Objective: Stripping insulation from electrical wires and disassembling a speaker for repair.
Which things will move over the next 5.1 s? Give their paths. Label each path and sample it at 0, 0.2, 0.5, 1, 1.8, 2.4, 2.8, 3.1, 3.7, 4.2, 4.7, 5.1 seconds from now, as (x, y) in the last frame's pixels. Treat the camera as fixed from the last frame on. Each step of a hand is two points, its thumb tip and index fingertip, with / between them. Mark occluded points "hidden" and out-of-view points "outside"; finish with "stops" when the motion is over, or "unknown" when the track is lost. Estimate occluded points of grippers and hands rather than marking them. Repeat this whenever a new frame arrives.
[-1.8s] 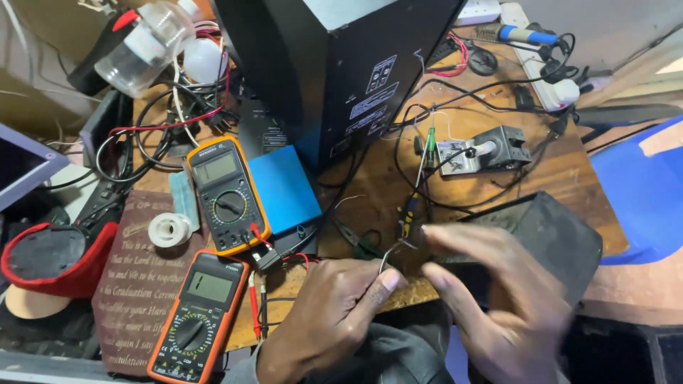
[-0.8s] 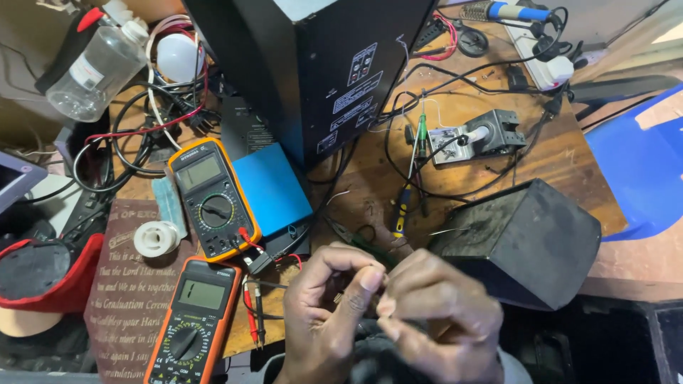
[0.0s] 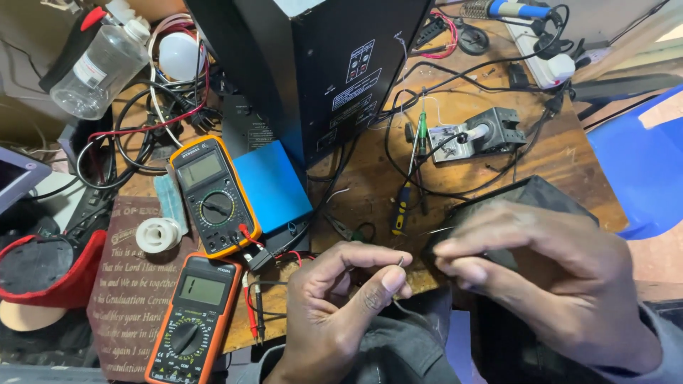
thin speaker wire: (403, 283) (420, 301) (434, 281) (458, 249) (419, 224) (398, 168) (399, 93) (394, 99) (385, 107) (378, 106) (374, 102) (369, 104)
left hand: (400, 275)/(406, 260) (423, 334)/(424, 329) (426, 312)/(426, 305) (458, 258)/(458, 255) (413, 202)/(412, 200) (380, 138)/(378, 133) (375, 92)/(373, 81) (372, 88)/(372, 78) (367, 93)/(365, 73) (359, 82)/(366, 73) (364, 91)/(371, 79) (360, 94)/(368, 81)
right hand: (461, 273)/(442, 256) (448, 284)/(432, 262) (493, 287)/(473, 256) (470, 274)/(469, 249) (447, 266)/(431, 249) (445, 171)/(438, 164) (417, 32)/(418, 33) (414, 52)/(416, 59) (417, 72)/(401, 51) (395, 61)/(392, 55) (386, 64)/(389, 60) (387, 71)/(385, 67)

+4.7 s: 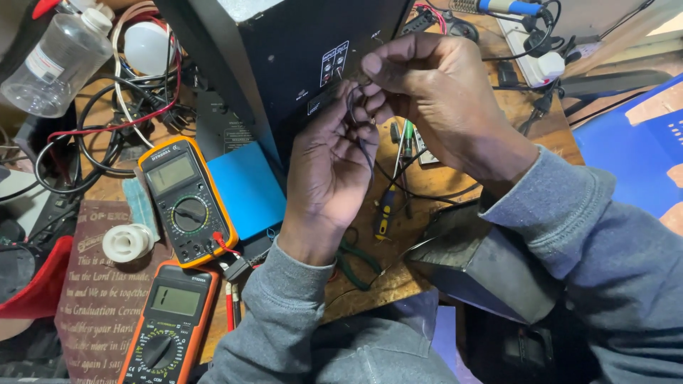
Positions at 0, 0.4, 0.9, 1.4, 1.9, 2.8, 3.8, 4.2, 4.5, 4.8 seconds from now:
thin speaker wire: (354, 112) (351, 114) (353, 117) (350, 117) (369, 111) (364, 113) (352, 106) (356, 109) (363, 117) (361, 117)
left hand: (344, 99)/(352, 86) (340, 102)/(349, 87) (341, 101)/(350, 84) (338, 101)/(346, 85) (358, 102)/(360, 90) (350, 103)/(360, 93) (338, 90)/(343, 73) (344, 98)/(354, 93) (378, 188)/(373, 184) (321, 159)/(244, 133)
right hand: (366, 73)/(370, 68) (369, 78)/(366, 74) (358, 74)/(357, 74) (347, 72)/(355, 73) (380, 60)/(394, 71) (374, 62)/(385, 74) (361, 62)/(365, 69) (375, 75)/(373, 80) (405, 68)/(399, 95) (409, 58)/(403, 81)

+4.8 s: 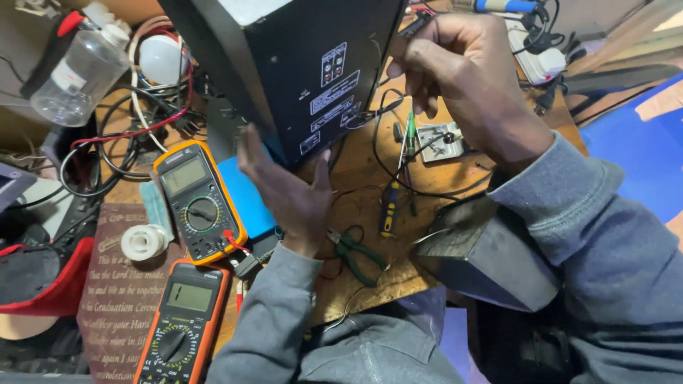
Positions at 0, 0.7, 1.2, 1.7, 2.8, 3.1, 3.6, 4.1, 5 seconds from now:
small black speaker box: (489, 252) (489, 252) (496, 238) (620, 104) outside outside outside stops
large black speaker cabinet: (283, 59) (281, 53) (282, 22) stops
left hand: (324, 153)/(251, 131) (307, 156)/(250, 135) (306, 211)/(306, 200) (351, 264)/(360, 231) (341, 252)/(338, 217) (342, 250)/(342, 216) (358, 251)/(358, 229) (380, 261)/(381, 242) (363, 262)/(370, 245)
right hand: (403, 53)/(398, 75) (624, 222)/(621, 138) (462, 294)/(591, 210) outside (384, 12)/outside (406, 25)/outside (643, 15)/(649, 14) (550, 58)/(569, 44) (551, 65)/(554, 36)

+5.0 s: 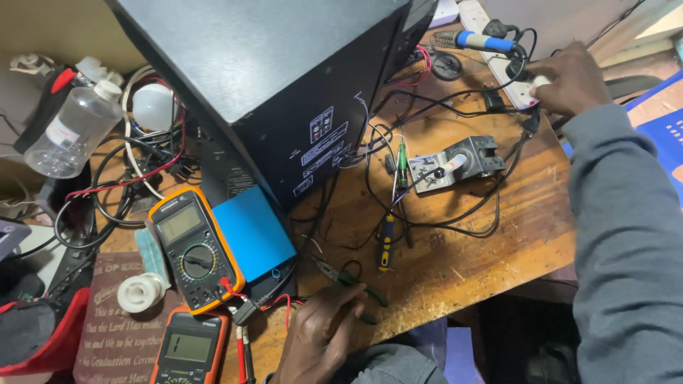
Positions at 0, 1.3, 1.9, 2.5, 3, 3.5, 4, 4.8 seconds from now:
large black speaker cabinet: (272, 80) (272, 80) (271, 73) (262, 88) (265, 114) (259, 124) stops
speaker back panel with circuit boards: (317, 130) (317, 130) (331, 123) (310, 123) (301, 136) (317, 183) (326, 213) (297, 316)
white power plug with black cord: (541, 85) hidden (465, 241) stops
left hand: (359, 306)/(365, 286) (169, 246)/(163, 217) (263, 137)/(192, 68) (240, 118)/(172, 59) (178, 129)/(148, 75) (274, 214)/(235, 192) (291, 241)/(279, 219) (244, 369)/(245, 353)
right hand: (531, 91)/(532, 64) (380, 229)/(389, 213) (332, 159)/(350, 141) (332, 156)/(357, 179) (344, 186)/(358, 208) (355, 230)/(357, 242) (366, 246)/(360, 238) (408, 293)/(407, 271)

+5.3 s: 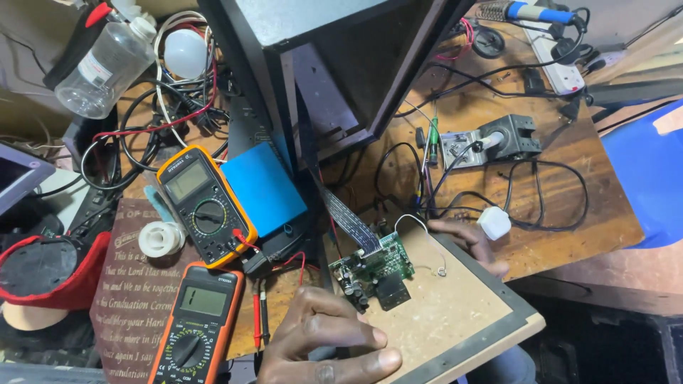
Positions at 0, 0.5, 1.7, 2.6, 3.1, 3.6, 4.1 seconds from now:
speaker back panel with circuit boards: (432, 304) (370, 222) (329, 179) (378, 177) (362, 183) (342, 197) (336, 204)
yellow and blue screwdriver: (411, 216) (411, 216) (411, 216) (418, 239) (413, 257) stops
left hand: outside/(397, 344) (273, 286)/(300, 255) (293, 227)/(298, 205) (351, 178)/(374, 159) (338, 182)/(386, 130) (379, 138)/(399, 129) (382, 145)/(386, 154)
right hand: (490, 263)/(440, 226) (390, 289)/(407, 246) (433, 231)/(424, 226) (405, 253)/(410, 238) (393, 168)/(401, 153) (400, 165)/(403, 161) (403, 167)/(408, 160)

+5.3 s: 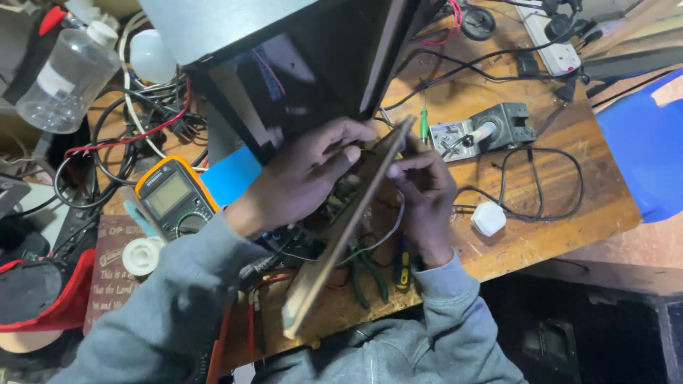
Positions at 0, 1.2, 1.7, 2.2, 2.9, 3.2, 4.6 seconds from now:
speaker back panel with circuit boards: (347, 224) (364, 229) stops
left hand: (357, 152)/(374, 141) (368, 171)/(369, 184) (370, 181)/(371, 187) (374, 175)/(358, 189) (364, 159)/(353, 156) (350, 162)/(355, 146) (393, 183)/(381, 158)
right hand: (387, 168)/(398, 169) (404, 175)/(421, 180) stops

